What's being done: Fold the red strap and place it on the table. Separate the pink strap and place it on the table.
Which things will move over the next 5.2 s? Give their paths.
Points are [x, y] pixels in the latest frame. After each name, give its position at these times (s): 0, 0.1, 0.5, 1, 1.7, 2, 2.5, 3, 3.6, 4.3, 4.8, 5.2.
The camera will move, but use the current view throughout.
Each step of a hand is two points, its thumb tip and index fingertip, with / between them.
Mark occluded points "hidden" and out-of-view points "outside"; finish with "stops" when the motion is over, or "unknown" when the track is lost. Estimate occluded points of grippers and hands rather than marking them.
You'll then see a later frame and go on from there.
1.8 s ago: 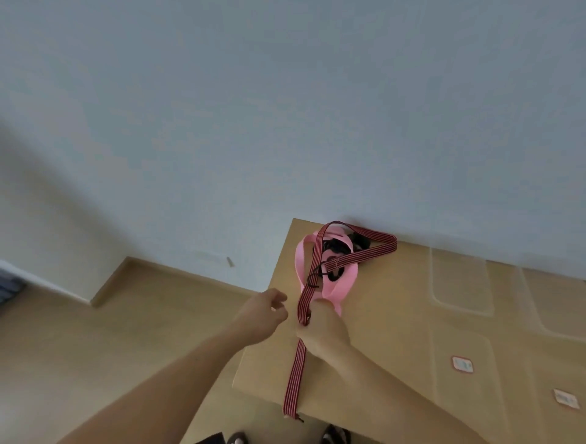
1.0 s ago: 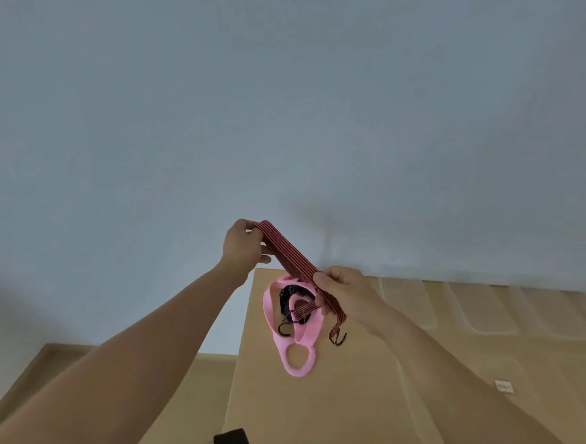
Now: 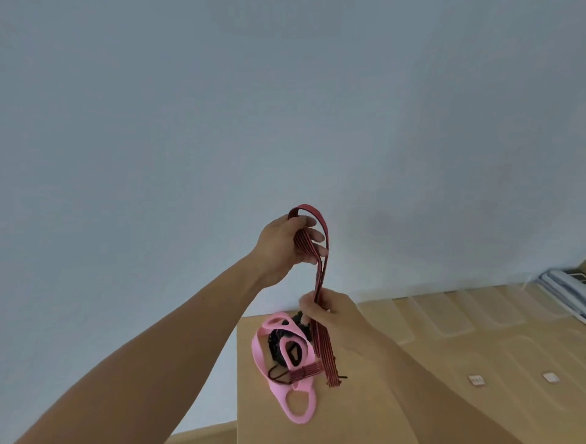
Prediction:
red striped strap with hooks: [320, 275] [335, 276] [354, 282] [475, 289] outside outside outside outside hidden hidden hidden hidden
pink strap with loop handles: [267, 371] [267, 371] [267, 371] [267, 371] [267, 371] [267, 371] [267, 371] [267, 371] [267, 371] [272, 370] [293, 342] [315, 323]
pink strap with loop handles: [295, 346] [295, 346] [295, 346] [295, 346] [295, 346] [295, 346] [295, 346] [295, 346] [295, 346] [307, 318] [328, 305] [336, 278]
left hand: [306, 223]/[315, 226] [305, 228]/[309, 234] [345, 321]/[340, 326] [470, 276]/[471, 279] outside outside [585, 331]/[570, 325] [556, 324]/[539, 316] [346, 354]/[335, 345] [272, 375]/[253, 373] [283, 324]/[283, 326] [307, 291]/[307, 292]
right hand: [301, 297]/[300, 306] [314, 284]/[320, 303] [376, 234]/[370, 251] [482, 304]/[474, 348] outside outside outside outside [387, 342]/[377, 325] [308, 305]/[306, 314] [321, 288]/[311, 283] [343, 281]/[323, 265]

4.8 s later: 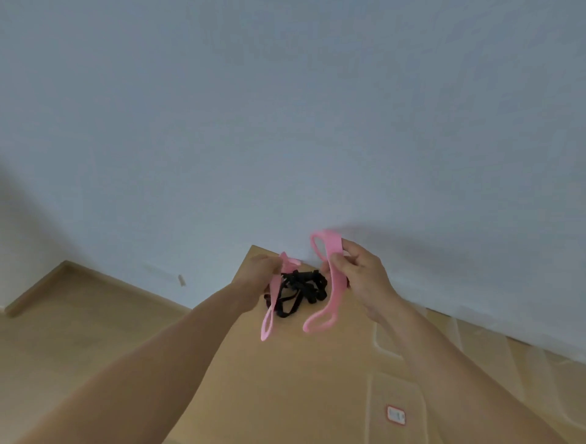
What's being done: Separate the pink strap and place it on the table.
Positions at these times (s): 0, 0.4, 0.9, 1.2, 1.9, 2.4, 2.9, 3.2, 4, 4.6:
pink strap with loop handles: [275, 291] [290, 280] [304, 256] [323, 237] [437, 362] outside [414, 433] [416, 431] [398, 434] [385, 428]
pink strap with loop handles: [331, 275] [349, 248] [374, 271] [389, 238] [509, 421] outside outside outside outside outside
left hand: [280, 270]/[278, 272] [308, 247]/[305, 247] [306, 232]/[329, 206] [328, 213]/[350, 187] [459, 316]/[453, 311] [426, 414]/[439, 423] [404, 394]/[385, 363] outside/[408, 411] [373, 421]/[366, 392] [362, 402]/[364, 392]
right hand: [333, 253]/[322, 242] [357, 256]/[342, 227] [376, 234]/[378, 238] [418, 223]/[415, 210] [534, 388]/[531, 365] outside outside/[488, 417] outside/[512, 417] [430, 430]/[426, 417] [406, 420]/[406, 409]

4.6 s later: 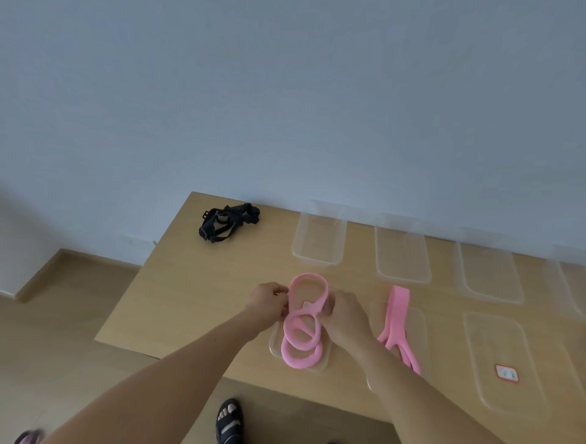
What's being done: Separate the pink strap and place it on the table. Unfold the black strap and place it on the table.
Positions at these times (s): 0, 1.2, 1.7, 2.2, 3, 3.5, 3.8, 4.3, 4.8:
pink strap with loop handles: [305, 320] hidden [307, 308] stops
black strap with hooks: [228, 222] [223, 226] [222, 193] [299, 141] [560, 212] [575, 207] [562, 233] [585, 266] outside
left hand: [280, 301]/[286, 295] [179, 217]/[182, 211] [220, 189]/[220, 187] [270, 88]/[275, 92] [468, 253]/[472, 238] [541, 271]/[532, 204] [534, 229]/[511, 230] [583, 247]/[569, 261] outside
right hand: [318, 309]/[322, 303] [234, 225]/[235, 208] [216, 164]/[214, 165] [327, 159]/[331, 158] outside outside outside outside/[579, 265] outside

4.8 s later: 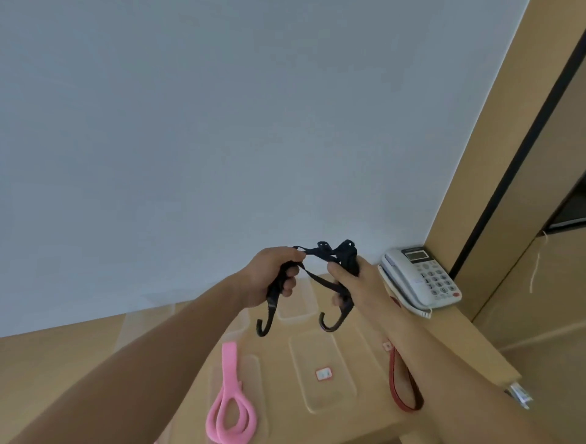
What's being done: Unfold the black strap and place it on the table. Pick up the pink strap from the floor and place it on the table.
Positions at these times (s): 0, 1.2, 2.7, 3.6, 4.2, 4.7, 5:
black strap with hooks: [320, 267] [323, 259] [322, 330] [321, 357] outside hidden hidden
left hand: [303, 260]/[293, 266] [264, 284]/[260, 281] [313, 351]/[315, 337] [286, 374]/[284, 348] outside unknown
right hand: [329, 263]/[335, 271] [381, 240]/[383, 242] [316, 332]/[322, 327] [316, 351]/[337, 347] outside unknown

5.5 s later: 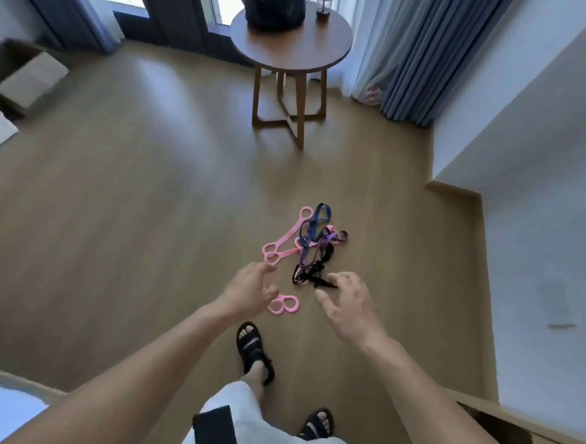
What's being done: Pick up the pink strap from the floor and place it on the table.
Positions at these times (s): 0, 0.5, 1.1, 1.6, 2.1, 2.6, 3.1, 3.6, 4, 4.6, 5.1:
pink strap with loop handles: [283, 304] [283, 304] [271, 299] [262, 260] [258, 264] [279, 219] [337, 142] [386, 136] [473, 175] hidden hidden
pink strap with loop handles: [286, 254] [286, 254] [286, 254] [286, 254] [287, 257] [298, 216] [373, 138] [448, 119] [579, 223] hidden hidden
left hand: [272, 287]/[274, 267] [264, 280]/[262, 276] [262, 295]/[258, 287] [261, 259]/[262, 260] [262, 260]/[257, 262] [285, 214]/[280, 214] [343, 141]/[340, 145] [415, 104]/[414, 98] [530, 132]/[550, 131] unknown
right hand: [318, 289]/[326, 275] [285, 275]/[289, 271] [280, 299]/[280, 297] [262, 267]/[264, 268] [293, 258]/[293, 257] [296, 217]/[296, 218] [371, 134]/[366, 138] [451, 133]/[454, 112] outside unknown

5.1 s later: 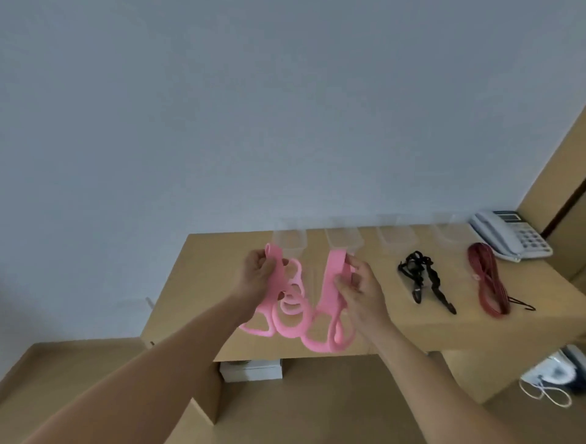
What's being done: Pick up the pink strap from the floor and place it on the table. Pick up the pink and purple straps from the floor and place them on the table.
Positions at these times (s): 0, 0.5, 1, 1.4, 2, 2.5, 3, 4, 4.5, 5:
pink strap with loop handles: [274, 295] [290, 275] [297, 277] [302, 273] [298, 274] [279, 277] hidden hidden hidden hidden
pink strap with loop handles: [331, 302] [341, 267] [346, 271] [348, 267] [349, 272] [332, 274] hidden hidden hidden hidden
left hand: [272, 255]/[273, 257] [290, 260]/[294, 264] [295, 274]/[282, 261] [297, 284]/[292, 273] [289, 293]/[280, 268] [132, 358]/[111, 339] outside outside outside outside
right hand: [335, 275]/[340, 257] [352, 261]/[353, 254] [344, 272]/[348, 261] [343, 273]/[345, 260] [334, 277]/[338, 270] [189, 315]/[190, 296] outside outside outside outside

